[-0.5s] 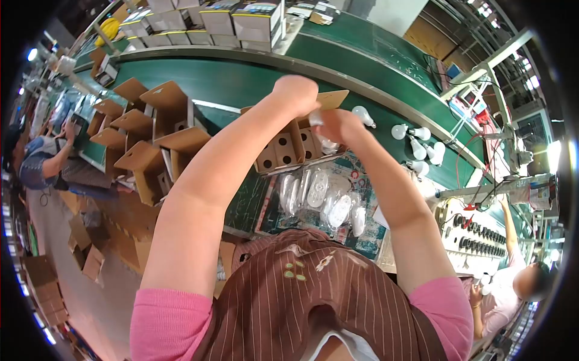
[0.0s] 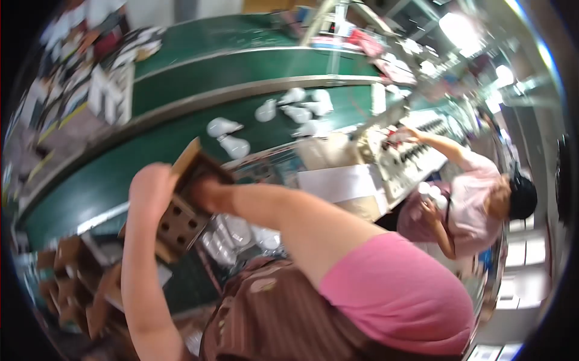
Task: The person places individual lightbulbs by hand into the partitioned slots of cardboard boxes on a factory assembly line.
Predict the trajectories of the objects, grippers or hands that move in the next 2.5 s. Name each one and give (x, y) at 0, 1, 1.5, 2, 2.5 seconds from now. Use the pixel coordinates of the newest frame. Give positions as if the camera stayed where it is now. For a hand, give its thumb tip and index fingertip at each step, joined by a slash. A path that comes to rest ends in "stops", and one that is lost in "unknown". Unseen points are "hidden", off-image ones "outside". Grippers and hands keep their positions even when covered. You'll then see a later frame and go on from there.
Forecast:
white lightbulb: (222, 127) (222, 127) (188, 140) (170, 194) (158, 210)
left hand: (174, 176)/(167, 176) (168, 183)/(160, 187) (145, 188)/(139, 194) (146, 188)/(138, 193) (142, 193)/(136, 198)
right hand: (200, 199)/(199, 194) (208, 201)/(207, 196) (190, 147)/(189, 131) (175, 201)/(165, 177) (170, 148)/(165, 142)

